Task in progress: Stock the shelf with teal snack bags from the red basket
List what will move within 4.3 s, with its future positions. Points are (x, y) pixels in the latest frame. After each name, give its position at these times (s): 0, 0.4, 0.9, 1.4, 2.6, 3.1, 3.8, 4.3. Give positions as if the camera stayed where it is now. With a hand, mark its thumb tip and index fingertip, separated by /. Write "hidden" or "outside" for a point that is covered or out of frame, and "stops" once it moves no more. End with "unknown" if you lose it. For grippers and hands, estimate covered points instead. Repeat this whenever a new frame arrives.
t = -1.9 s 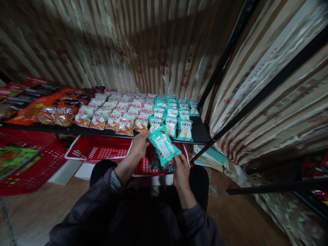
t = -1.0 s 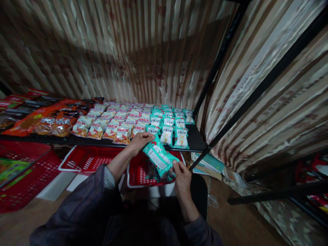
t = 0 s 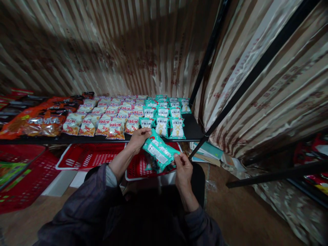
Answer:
teal snack bag: (160, 150) (165, 148) (166, 149) (163, 151) (155, 147) (160, 142) (165, 146) (172, 144)
left hand: (155, 133)/(151, 132) (157, 134)/(154, 134) (156, 134)/(153, 136) (153, 135)/(150, 135) (144, 142)/(142, 141) (148, 134)/(145, 135) (156, 134)/(153, 135) (165, 137)/(161, 132)
right hand: (176, 155)/(175, 155) (179, 156)/(178, 156) (181, 153)/(181, 154) (179, 152)/(179, 153) (169, 158)/(169, 157) (172, 153)/(175, 152) (172, 158)/(174, 163) (176, 156)/(178, 161)

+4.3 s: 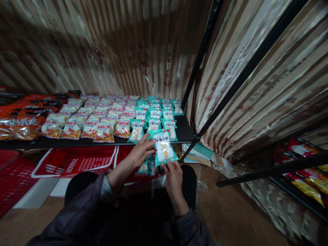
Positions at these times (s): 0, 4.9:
teal snack bag: (163, 147) (178, 111)
right hand: (168, 160)/(170, 165) (181, 113)/(184, 109)

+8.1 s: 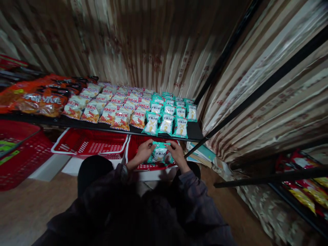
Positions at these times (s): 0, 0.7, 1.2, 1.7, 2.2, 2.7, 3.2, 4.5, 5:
teal snack bag: (159, 152) (158, 150) (162, 142) (161, 147) (159, 136) (161, 138) (160, 141) (163, 142) (166, 145)
right hand: (167, 145)/(165, 144) (169, 137)/(169, 139) (172, 127)/(172, 129) (166, 129)/(167, 131) (163, 152)/(164, 153) (156, 152)/(160, 153) (158, 157)/(161, 157) (174, 152)/(174, 152) (180, 152)/(176, 156)

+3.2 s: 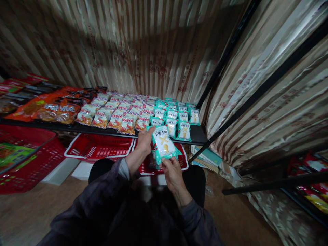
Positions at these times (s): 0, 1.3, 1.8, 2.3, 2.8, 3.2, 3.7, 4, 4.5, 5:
teal snack bag: (164, 143) (167, 145) (170, 147) (176, 145) (174, 142) (170, 142) (164, 143) (161, 142) (162, 146) (165, 148)
left hand: (159, 127)/(155, 128) (163, 132)/(161, 129) (169, 132)/(165, 130) (168, 130)/(165, 129) (164, 130)/(162, 129) (159, 128)/(158, 128) (154, 127)/(152, 127) (151, 127)/(149, 128) (152, 131)/(149, 134) (160, 132)/(158, 131)
right hand: (162, 158)/(166, 159) (178, 154)/(178, 155) (184, 154)/(180, 159) (192, 152)/(187, 155) (187, 157)/(184, 153) (176, 162)/(172, 154) (167, 164)/(162, 155) (165, 164)/(161, 158) (175, 152)/(178, 152) (178, 151)/(179, 150)

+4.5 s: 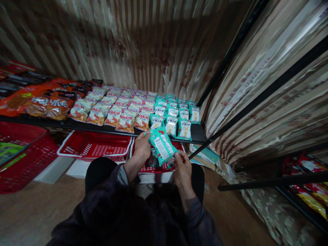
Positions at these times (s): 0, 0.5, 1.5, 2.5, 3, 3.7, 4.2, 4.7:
teal snack bag: (162, 146) (165, 148) (173, 148) (170, 150) (169, 152) (185, 141) (184, 146) (190, 146)
left hand: (152, 130)/(149, 132) (162, 132)/(159, 130) (169, 131)/(166, 132) (170, 135)/(169, 136) (169, 136)/(168, 137) (178, 131)/(177, 126) (180, 138)/(178, 128) (191, 142)/(181, 128)
right hand: (176, 152)/(179, 152) (180, 151)/(180, 149) (190, 153)/(190, 154) (168, 171)/(175, 153) (174, 165)/(173, 154) (192, 148)/(190, 142) (191, 150)/(185, 145) (196, 151)/(190, 147)

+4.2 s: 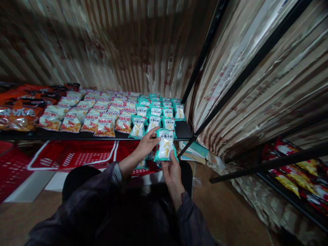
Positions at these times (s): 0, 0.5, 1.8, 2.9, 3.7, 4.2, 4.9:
teal snack bag: (166, 146) (172, 145) (185, 116) stops
left hand: (161, 139)/(159, 128) (172, 141)/(163, 127) (184, 117)/(179, 105) (179, 117)/(176, 107) (180, 116)/(177, 106) (179, 116)/(176, 107) (182, 115)/(181, 111)
right hand: (172, 149)/(168, 145) (178, 149)/(174, 146) (188, 122)/(190, 120) (185, 121)/(187, 116) (184, 115)/(185, 113) (183, 115)/(184, 113) (185, 114)/(186, 110)

